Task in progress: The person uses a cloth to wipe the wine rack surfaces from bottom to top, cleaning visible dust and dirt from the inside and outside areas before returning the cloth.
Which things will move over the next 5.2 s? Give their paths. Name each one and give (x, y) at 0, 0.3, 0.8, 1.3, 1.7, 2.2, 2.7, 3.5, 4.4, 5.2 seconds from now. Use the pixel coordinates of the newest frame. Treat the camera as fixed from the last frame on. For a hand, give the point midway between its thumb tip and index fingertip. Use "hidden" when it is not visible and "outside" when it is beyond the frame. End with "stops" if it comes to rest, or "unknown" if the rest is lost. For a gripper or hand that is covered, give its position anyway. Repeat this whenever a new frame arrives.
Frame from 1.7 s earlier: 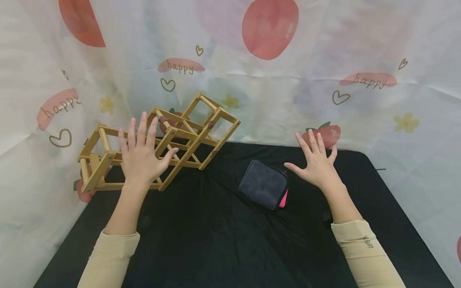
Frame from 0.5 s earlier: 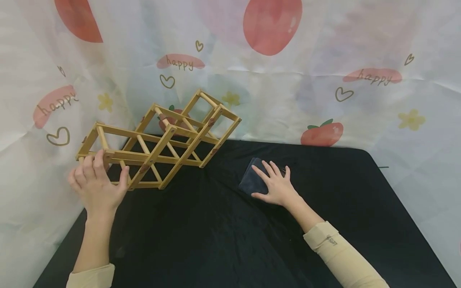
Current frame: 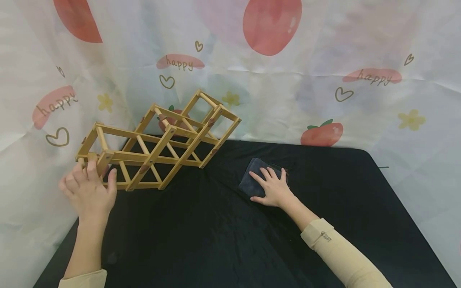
dark blue-gray cloth with pink trim: (263, 181) (263, 181) (263, 180) (264, 177) (264, 175) (260, 162) (253, 146) (240, 124) (225, 122) (221, 122)
left hand: (112, 165) (107, 168) (107, 170) stops
right hand: (259, 185) (257, 185) (258, 184) (259, 183) (261, 179) (260, 163) (254, 145) (241, 121) (222, 119) (213, 121)

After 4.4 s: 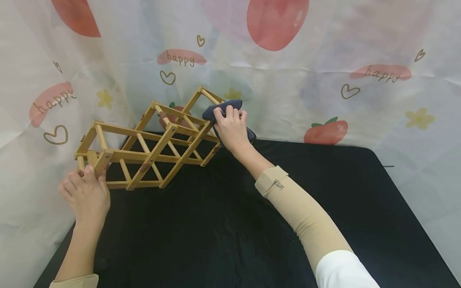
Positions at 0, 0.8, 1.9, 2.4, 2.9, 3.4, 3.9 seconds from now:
dark blue-gray cloth with pink trim: (228, 120) (224, 121) (224, 125) (221, 129) (220, 142) (229, 127) (227, 129)
right hand: (225, 117) (216, 119) (216, 120) (216, 128) (218, 144) (225, 127) (223, 131)

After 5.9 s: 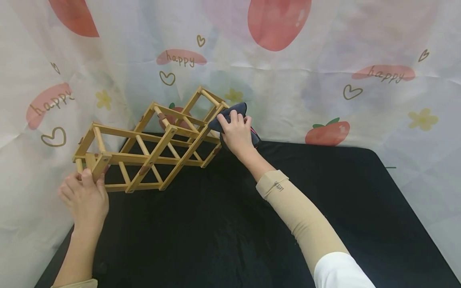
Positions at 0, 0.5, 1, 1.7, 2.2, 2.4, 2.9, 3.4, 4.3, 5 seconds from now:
dark blue-gray cloth with pink trim: (233, 124) (223, 138) (228, 137) (243, 147) (235, 150) (233, 151) (229, 154) (227, 156) (226, 159) (225, 162)
right hand: (228, 123) (218, 138) (223, 140) (239, 147) (232, 147) (229, 148) (225, 150) (221, 153) (218, 159) (216, 165)

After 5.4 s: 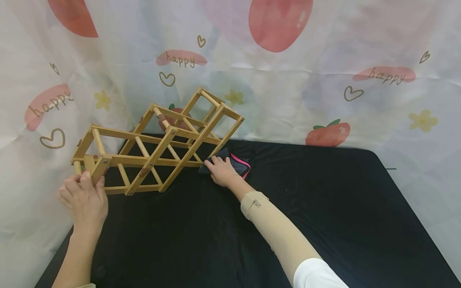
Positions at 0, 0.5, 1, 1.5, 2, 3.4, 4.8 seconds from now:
dark blue-gray cloth with pink trim: (224, 164) (226, 162) (229, 158) (225, 163) (225, 163) (226, 164) (199, 162)
right hand: (216, 169) (221, 160) (226, 151) (217, 164) (219, 160) (222, 161) (193, 167)

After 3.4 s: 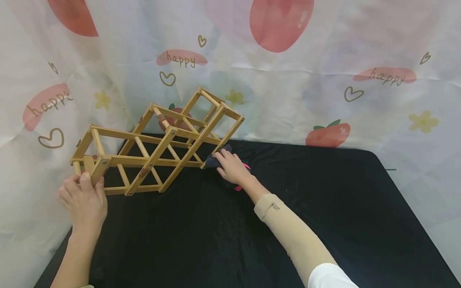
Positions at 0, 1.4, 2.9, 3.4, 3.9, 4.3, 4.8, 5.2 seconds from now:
dark blue-gray cloth with pink trim: (227, 164) (200, 162) (163, 167) (161, 169) (160, 171) (159, 174) (158, 178) (155, 183)
right hand: (223, 161) (193, 167) (149, 173) (147, 173) (146, 176) (144, 179) (143, 188) (142, 193)

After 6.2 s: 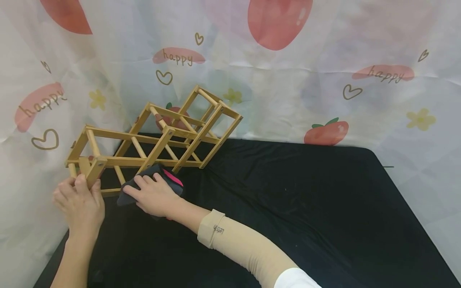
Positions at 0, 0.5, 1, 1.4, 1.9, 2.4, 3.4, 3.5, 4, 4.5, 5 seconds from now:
dark blue-gray cloth with pink trim: (151, 186) (161, 178) (165, 167) (155, 179) (149, 190) (159, 176) (161, 181) (164, 178) (191, 172) (220, 169) (240, 173)
right hand: (140, 196) (153, 177) (162, 162) (149, 178) (141, 194) (154, 172) (157, 175) (161, 172) (188, 169) (218, 167) (240, 171)

